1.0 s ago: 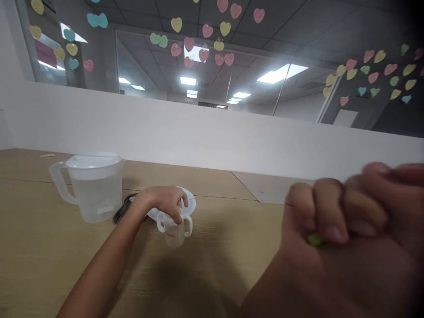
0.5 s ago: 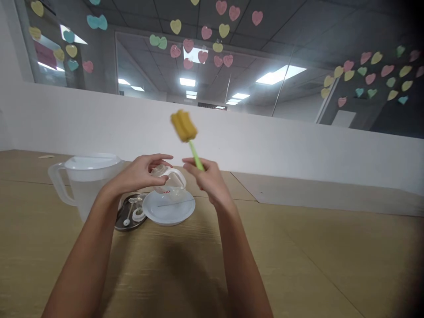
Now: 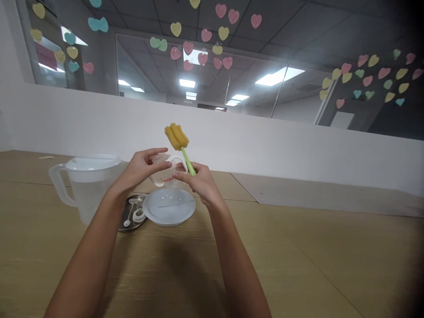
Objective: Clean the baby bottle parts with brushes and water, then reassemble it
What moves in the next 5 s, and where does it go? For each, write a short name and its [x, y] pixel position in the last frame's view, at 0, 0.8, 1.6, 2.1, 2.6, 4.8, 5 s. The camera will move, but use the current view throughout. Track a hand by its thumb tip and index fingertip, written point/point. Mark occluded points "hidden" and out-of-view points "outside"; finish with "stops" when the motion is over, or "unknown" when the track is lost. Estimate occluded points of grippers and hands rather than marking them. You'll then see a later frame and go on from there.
clear baby bottle with white handles: [166, 172] [167, 161] [166, 168] [172, 178] [163, 189] [184, 237] [184, 237]
yellow sponge brush with green handle: [184, 151] [195, 150] [195, 176] [193, 182] [210, 180] [201, 215] [201, 215]
thin wire straw brush: [172, 204] [172, 204] [172, 204] [172, 204] [172, 204] [180, 189] [183, 185]
left hand: [173, 163]/[170, 149] [179, 166]/[172, 151] [172, 173]/[178, 156] [177, 187]/[183, 171] [163, 193]/[172, 180] unknown
right hand: [173, 173]/[177, 167] [193, 156]/[191, 157] [204, 181]/[209, 195] [201, 187]/[197, 186] [220, 185]/[217, 184] [195, 183]/[189, 185] [200, 176]/[193, 177]

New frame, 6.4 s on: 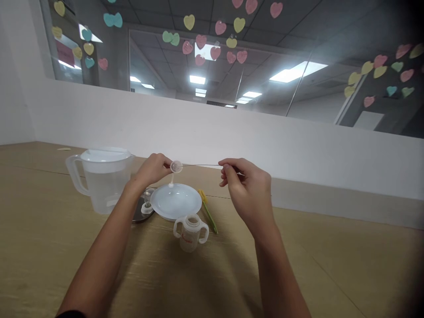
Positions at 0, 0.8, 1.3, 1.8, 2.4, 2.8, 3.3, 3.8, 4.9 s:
thin wire straw brush: [201, 165] [202, 177] [200, 175] [201, 173] [202, 171] [208, 172] [219, 168] [225, 168] [205, 179]
clear weighted straw with round disc: [176, 170] [190, 177] [194, 177] [197, 181] [197, 178] [202, 178] [201, 178] [200, 180] [174, 198]
left hand: [174, 169]/[174, 170] [187, 175]/[187, 180] [192, 177]/[192, 182] [195, 181]/[195, 186] [197, 181]/[189, 189] [200, 184]/[198, 191] [198, 184]/[196, 192] [196, 186]/[188, 194] [168, 198]/[172, 198]
right hand: [229, 167]/[218, 166] [221, 179]/[208, 182] [212, 174]/[202, 178] [201, 172]/[197, 168] [207, 168]/[205, 176] [214, 164]/[212, 170] [238, 156]/[234, 162] [249, 154]/[247, 162] [217, 172]/[215, 172]

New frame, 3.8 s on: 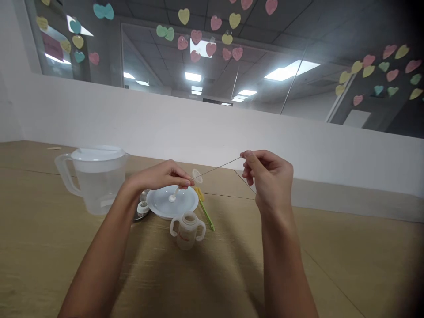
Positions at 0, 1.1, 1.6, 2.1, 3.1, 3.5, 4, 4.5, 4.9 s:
thin wire straw brush: [221, 165] [200, 177] [186, 195] hidden hidden hidden [173, 203] stops
clear weighted straw with round disc: [196, 178] [170, 197] [175, 206] [184, 189] [204, 191] [203, 194] [193, 205] [190, 218] [190, 216]
left hand: [191, 184]/[184, 192] [164, 197]/[168, 196] [169, 207]/[173, 207] [179, 191]/[180, 195] [201, 194]/[197, 201] [199, 198]/[196, 204] [155, 188]/[158, 185] [142, 208]/[143, 201] [138, 204]/[139, 201]
right hand: [244, 151]/[242, 160] [212, 170]/[210, 170] [203, 191]/[202, 191] [202, 186]/[201, 190] [202, 189]/[197, 187] [198, 193]/[197, 193] [190, 204]/[190, 196] [185, 211]/[188, 202] [189, 208]/[191, 199]

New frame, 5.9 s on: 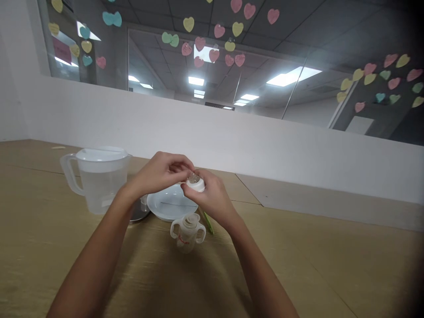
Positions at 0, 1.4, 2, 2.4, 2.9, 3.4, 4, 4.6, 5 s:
white bottle collar with nipple: [195, 183] [199, 180] [199, 183] [200, 185] [200, 187] [197, 209] [190, 221] stops
left hand: [189, 175]/[194, 174] [195, 173]/[192, 165] [192, 178]/[207, 182] [195, 176]/[199, 181] [196, 180]/[203, 168] [181, 213]/[192, 212] [180, 233]/[189, 223] [178, 230]/[186, 223] [177, 230]/[185, 223]
right hand: [184, 184]/[185, 180] [193, 178]/[193, 173] [199, 176]/[199, 176] [198, 187]/[196, 181] [192, 188]/[193, 186] [198, 214]/[192, 210] [196, 213]/[186, 215] [189, 210]/[195, 213] [187, 212]/[195, 213]

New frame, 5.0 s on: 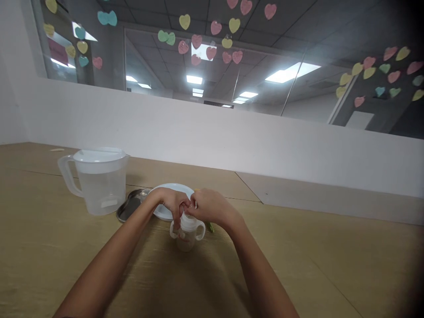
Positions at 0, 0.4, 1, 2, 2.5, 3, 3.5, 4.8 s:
clear dome bottle cap: [142, 194] [142, 194] [142, 194] [144, 191] [142, 193] [156, 193] [184, 193] [188, 209]
left hand: [177, 229]/[185, 222] [178, 228]/[181, 218] [178, 231]/[184, 223] [138, 197]/[152, 187] [140, 197]/[146, 187] unknown
right hand: [187, 211]/[194, 212] [178, 224]/[186, 216] [190, 230]/[186, 215] unknown

